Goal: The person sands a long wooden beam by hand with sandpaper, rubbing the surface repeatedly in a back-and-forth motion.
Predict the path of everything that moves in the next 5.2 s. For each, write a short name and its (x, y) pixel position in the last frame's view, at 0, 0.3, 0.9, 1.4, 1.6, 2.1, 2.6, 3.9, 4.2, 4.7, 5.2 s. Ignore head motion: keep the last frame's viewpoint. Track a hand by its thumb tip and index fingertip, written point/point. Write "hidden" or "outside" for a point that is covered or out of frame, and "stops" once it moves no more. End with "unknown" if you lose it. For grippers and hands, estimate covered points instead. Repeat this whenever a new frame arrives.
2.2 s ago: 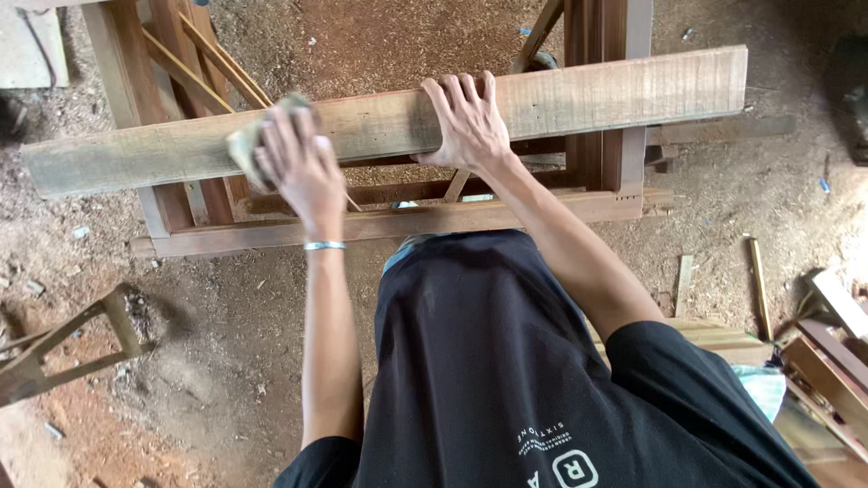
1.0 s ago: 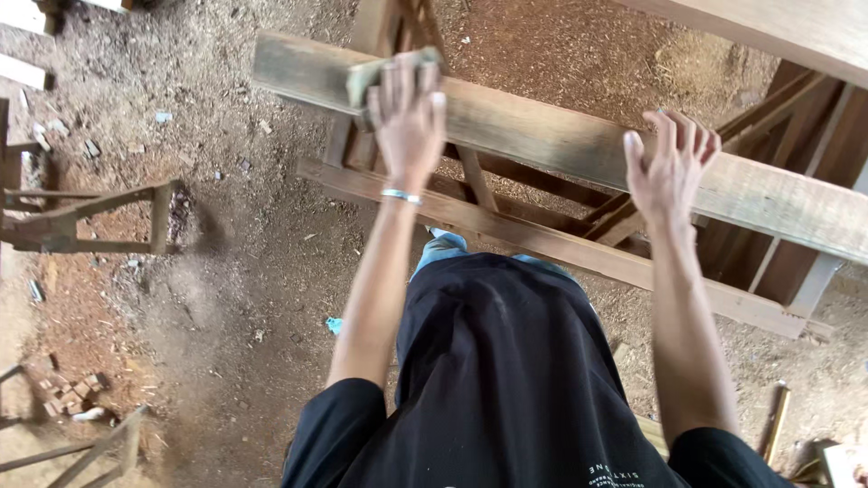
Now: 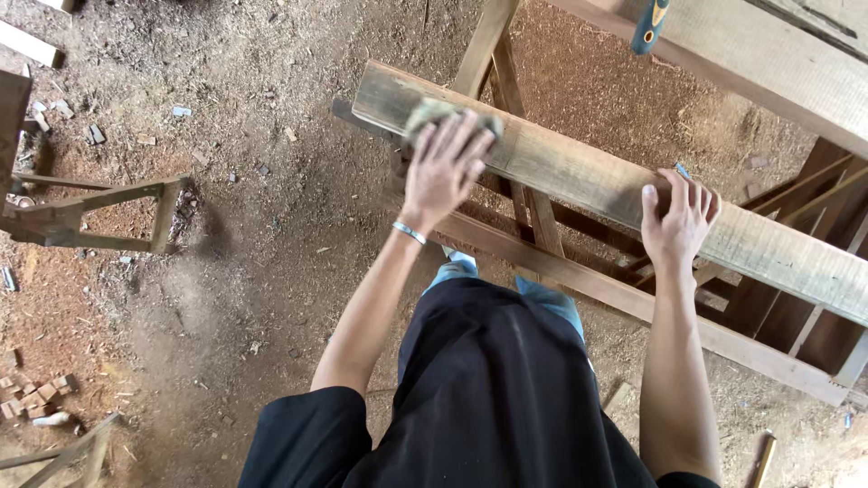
folded sandpaper: (452, 130) (453, 121) (402, 92) (368, 101) (414, 117) (381, 92) (357, 93) (391, 78) (483, 116) (441, 95) (406, 77)
left hand: (478, 156)/(486, 125) (491, 141)/(494, 117) (450, 113)/(449, 91) (402, 105)/(399, 75) (455, 132)/(451, 98) (423, 97)/(410, 61) (390, 91)/(382, 62) (432, 89)/(427, 58) (513, 147)/(521, 115) (490, 119)/(481, 84) (454, 86)/(445, 56)
right hand: (650, 185)/(664, 176) (647, 185)/(662, 174) (649, 185)/(665, 170) (651, 186)/(667, 172) (656, 183)/(670, 169) (659, 180)/(674, 168) (654, 180)/(670, 166) (667, 184)/(679, 172) stops

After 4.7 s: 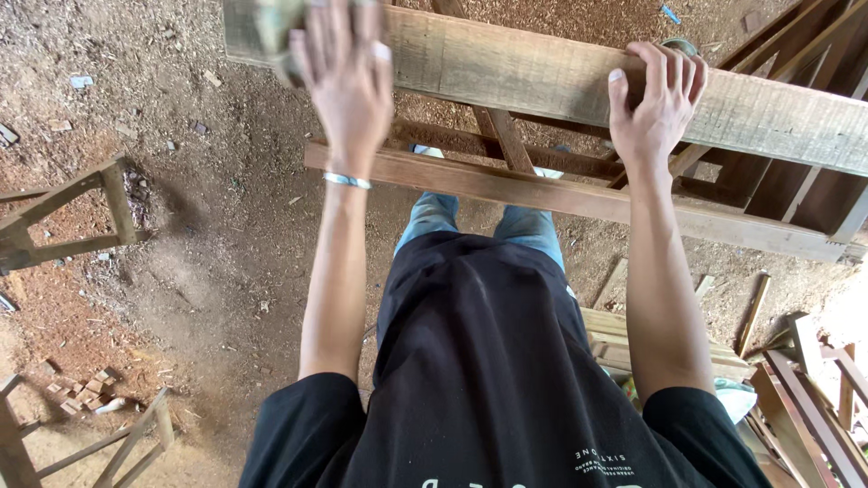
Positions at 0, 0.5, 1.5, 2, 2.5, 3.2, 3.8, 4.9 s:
folded sandpaper: (309, 30) (253, 18) (360, 38) (405, 40) (293, 3) (297, 9) (290, 13) (392, 29)
left hand: (380, 46)/outside (320, 13)/outside (399, 82)/(395, 37) (448, 72)/(454, 30) (355, 18)/outside (362, 22)/outside (350, 17)/outside (451, 59)/(446, 14)

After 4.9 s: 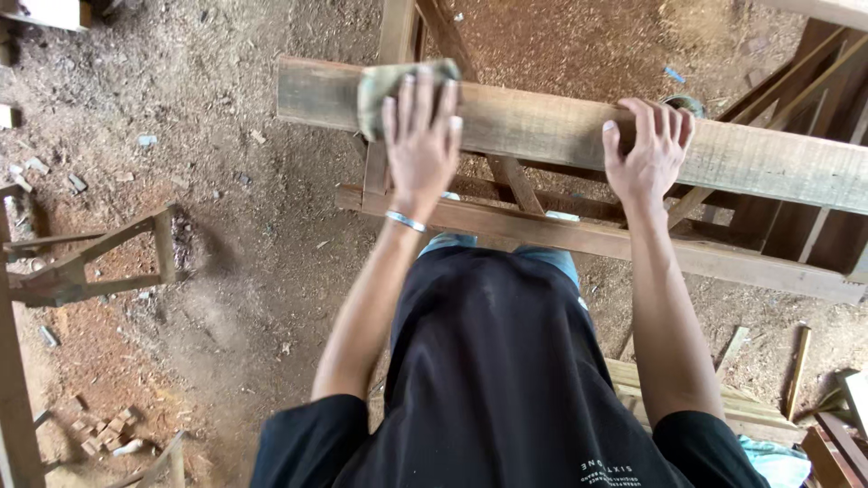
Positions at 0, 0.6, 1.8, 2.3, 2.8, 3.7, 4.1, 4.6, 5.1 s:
folded sandpaper: (407, 98) (447, 101) (534, 114) (547, 121) (559, 114) (514, 93) (531, 82) (556, 88) (536, 109)
long wooden beam: (610, 137) (619, 134) (664, 141) (662, 140) (661, 133) (652, 136) (651, 135) (657, 138) (646, 139)
left hand: (459, 118)/(453, 82) (500, 115)/(492, 80) (575, 139)/(576, 98) (589, 147)/(584, 109) (599, 141)/(599, 102) (568, 99)/(560, 63) (580, 93)/(575, 53) (605, 104)/(592, 59) (584, 132)/(581, 92)
right hand: (613, 123)/(627, 107) (617, 117)/(633, 97) (652, 124)/(671, 92) (702, 127)/(715, 105) (704, 122)/(716, 101) (702, 124)/(716, 104) (704, 123)/(719, 104) (713, 126)/(725, 106) (710, 125)/(717, 113)

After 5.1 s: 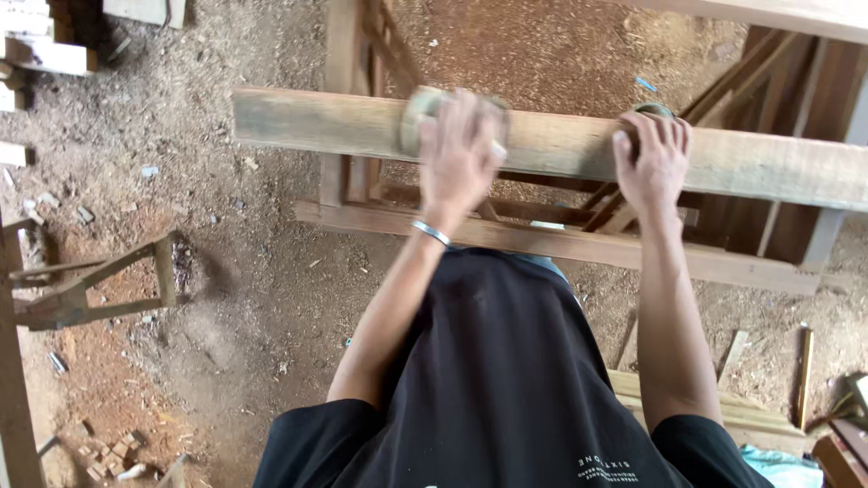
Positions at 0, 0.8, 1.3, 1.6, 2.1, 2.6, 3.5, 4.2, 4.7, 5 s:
folded sandpaper: (453, 125) (372, 145) (270, 122) (311, 134) (398, 134) (432, 130) (587, 148) (599, 137) (639, 131) (635, 145)
long wooden beam: (575, 146) (561, 145) (560, 148) (586, 160) (588, 159) (588, 152) (588, 152) (587, 144) (576, 146) (562, 143)
left hand: (499, 143)/(492, 107) (409, 164)/(407, 126) (317, 122)/(289, 88) (352, 143)/(337, 105) (438, 160)/(439, 121) (470, 150)/(461, 112) (612, 162)/(605, 119) (523, 115)/(523, 90) stops
right hand: (622, 131)/(629, 119) (639, 141)/(639, 132) (638, 145)/(638, 132) (641, 152)/(645, 141) (651, 147)/(657, 134) (681, 128)/(678, 108) (639, 155)/(645, 130) (566, 128)/(617, 90) (608, 110)/(671, 94) (586, 163)/(614, 118)

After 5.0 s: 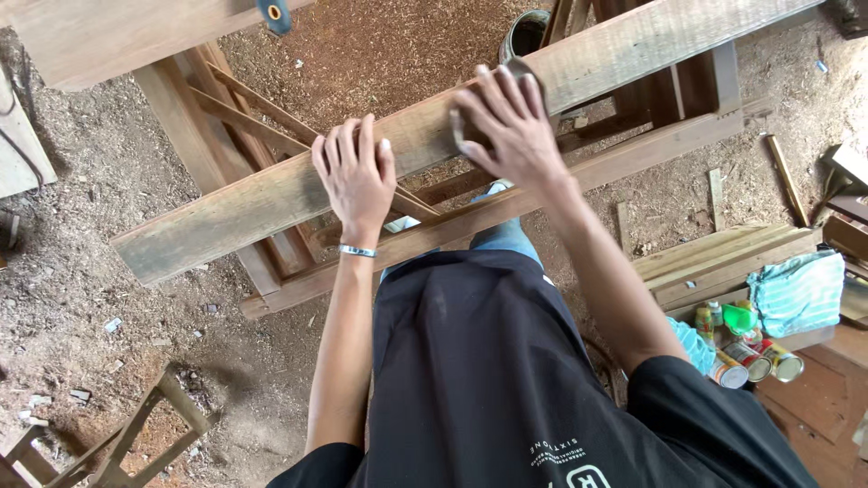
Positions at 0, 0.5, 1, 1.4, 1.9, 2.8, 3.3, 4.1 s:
folded sandpaper: (498, 106) (534, 88) (516, 92) (547, 79) (569, 117) (542, 135) (571, 95) (627, 108)
long wooden beam: (442, 129) (454, 124) (454, 124) (450, 123) (482, 153) (488, 156) (495, 151) (498, 154)
left hand: (383, 141)/(368, 116) (376, 142)/(364, 122) (403, 146)/(369, 125) (427, 183)/(367, 126) (444, 209)/(390, 151) (454, 146)/(431, 120) (487, 126)/(476, 120) (470, 132)/(462, 129)
right hand: (466, 144)/(466, 92) (500, 110)/(516, 53) (484, 98)/(507, 49) (512, 89)/(535, 42) (532, 130)/(556, 82) (505, 152)/(544, 98) (535, 106)/(574, 54) (597, 130)/(607, 84)

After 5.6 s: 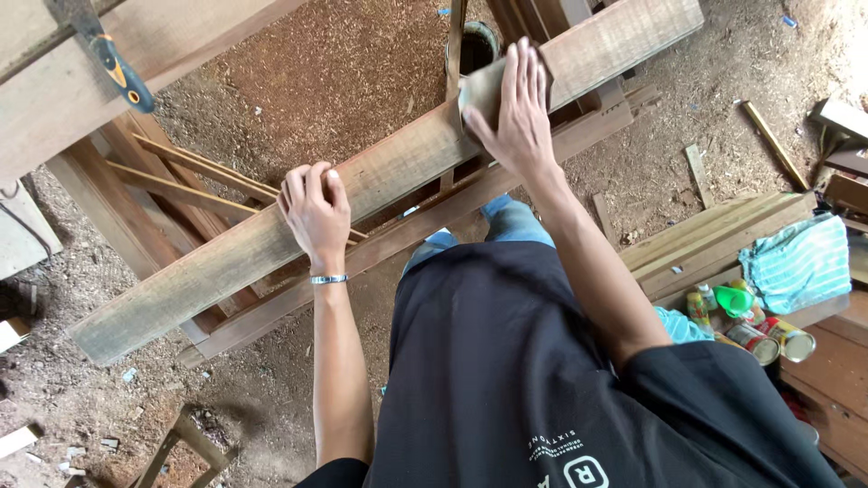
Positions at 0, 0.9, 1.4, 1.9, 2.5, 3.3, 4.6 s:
folded sandpaper: (505, 89) (617, 47) (647, 34) (651, 39) (622, 49) (650, 53) (623, 69)
long wooden beam: (387, 172) (437, 151) (441, 153) (439, 162) (446, 158) (444, 159) (438, 162)
left hand: (332, 175)/(329, 171) (418, 132)/(411, 127) (421, 133)/(409, 127) (421, 143)/(408, 138) (424, 137)/(412, 135) stops
right hand: (468, 110)/(521, 49) (578, 54)/outside (606, 46)/outside (610, 57)/outside (589, 61)/outside (618, 76)/(655, 8) (586, 99)/(627, 26)

